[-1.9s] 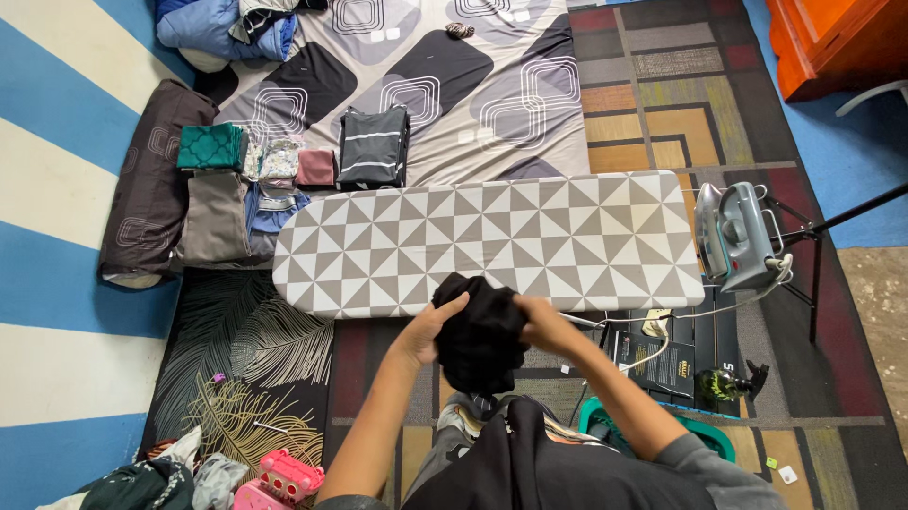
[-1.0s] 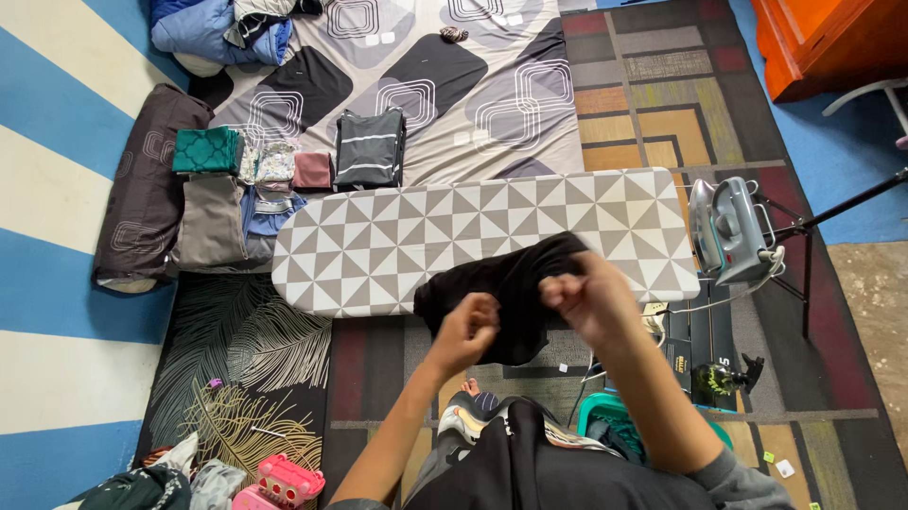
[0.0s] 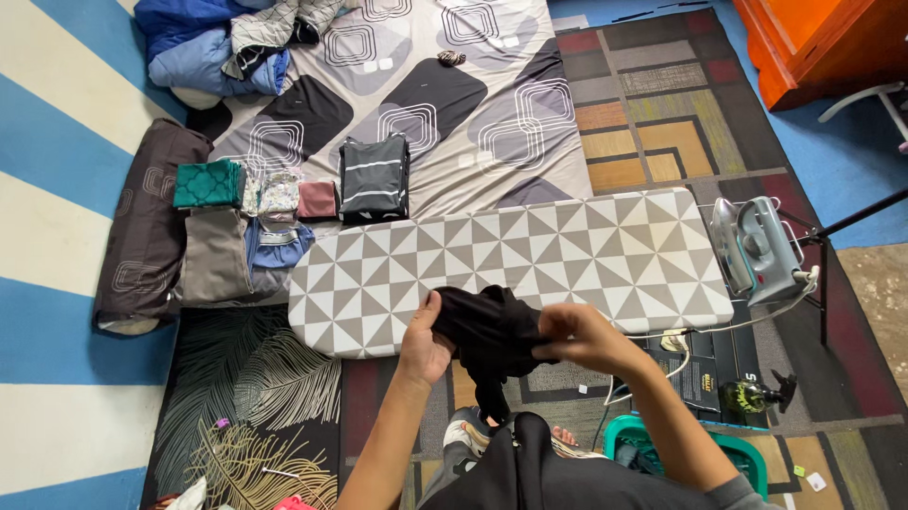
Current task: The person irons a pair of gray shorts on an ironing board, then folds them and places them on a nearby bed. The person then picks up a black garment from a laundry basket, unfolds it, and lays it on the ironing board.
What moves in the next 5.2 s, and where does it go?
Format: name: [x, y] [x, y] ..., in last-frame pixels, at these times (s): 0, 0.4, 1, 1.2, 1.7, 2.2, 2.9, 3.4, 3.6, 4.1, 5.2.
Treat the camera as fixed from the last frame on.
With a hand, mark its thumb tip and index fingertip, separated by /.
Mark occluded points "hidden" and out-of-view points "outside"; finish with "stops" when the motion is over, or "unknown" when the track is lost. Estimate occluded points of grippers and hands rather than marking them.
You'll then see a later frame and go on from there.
black shorts: [490, 336] [475, 332] [500, 329] [513, 327] [567, 329] [557, 335] [544, 370] [542, 328] [548, 339] [551, 357] [495, 321]
left hand: [432, 292]/[449, 290] [435, 280]/[450, 275] [456, 275]/[474, 270] [472, 283]/[485, 278] [539, 329]/[537, 290] [513, 312]/[499, 307] [552, 343]/[565, 335] [528, 314]/[526, 302] [542, 313]/[537, 296] [548, 329]/[544, 316] [441, 283]/[455, 286]
right hand: [539, 356]/[554, 343] [486, 336]/[483, 304] [515, 353]/[500, 307] [534, 336]/[530, 326] [581, 310]/[559, 304] [605, 339]/[585, 333] [536, 347]/[519, 324] [572, 309]/[565, 290] [570, 326]/[566, 309] [575, 332]/[565, 316] [537, 334]/[526, 324]

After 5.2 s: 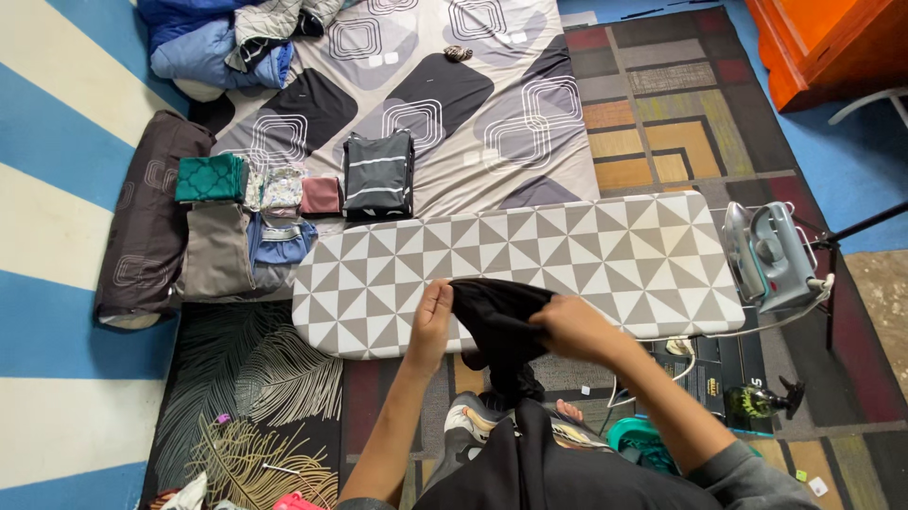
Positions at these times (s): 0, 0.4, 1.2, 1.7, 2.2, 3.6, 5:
black shorts: [502, 326] [512, 306] [539, 299] [510, 316] [631, 257] [596, 439] [586, 351]
left hand: [448, 288]/[463, 290] [506, 308]/[506, 273] [506, 318]/[508, 289] [492, 298]/[492, 288] [491, 375]/[499, 362] [546, 417]/[558, 380] [451, 346]/[450, 337]
right hand: [544, 339]/[533, 329] [546, 292]/[531, 263] [603, 257]/[616, 241] [533, 323]/[526, 255] [722, 235]/[686, 225] [656, 461]/[635, 401] [716, 315]/[726, 299]

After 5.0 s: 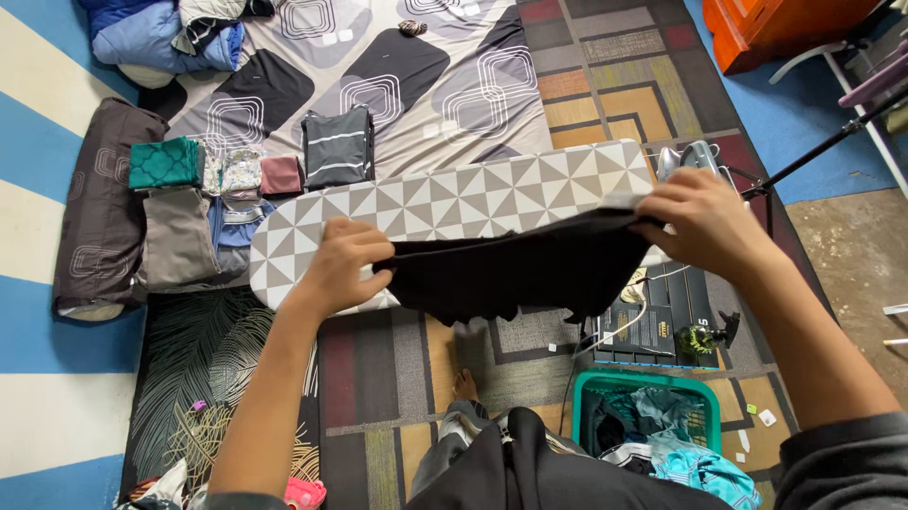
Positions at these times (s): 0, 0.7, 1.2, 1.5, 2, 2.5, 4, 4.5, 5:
black shorts: [514, 272] [456, 269] [484, 241] [522, 233] [508, 228] [507, 225] [517, 216] [501, 221] [502, 225]
left hand: [390, 273]/[388, 264] [349, 248]/[347, 234] [364, 234]/[362, 219] [362, 247]/[363, 215] [410, 247]/[396, 231] [419, 274]/[409, 279] [386, 224]/[375, 210] [399, 173]/[385, 170] [405, 258]/[394, 262]
right hand: [630, 235]/[638, 220] [586, 272]/[592, 263] [630, 215]/[619, 181] [675, 193]/[650, 165] [589, 208]/[603, 197] [611, 223]/[614, 231] [629, 179]/[617, 178] [573, 144]/[570, 147] [592, 222]/[598, 224]

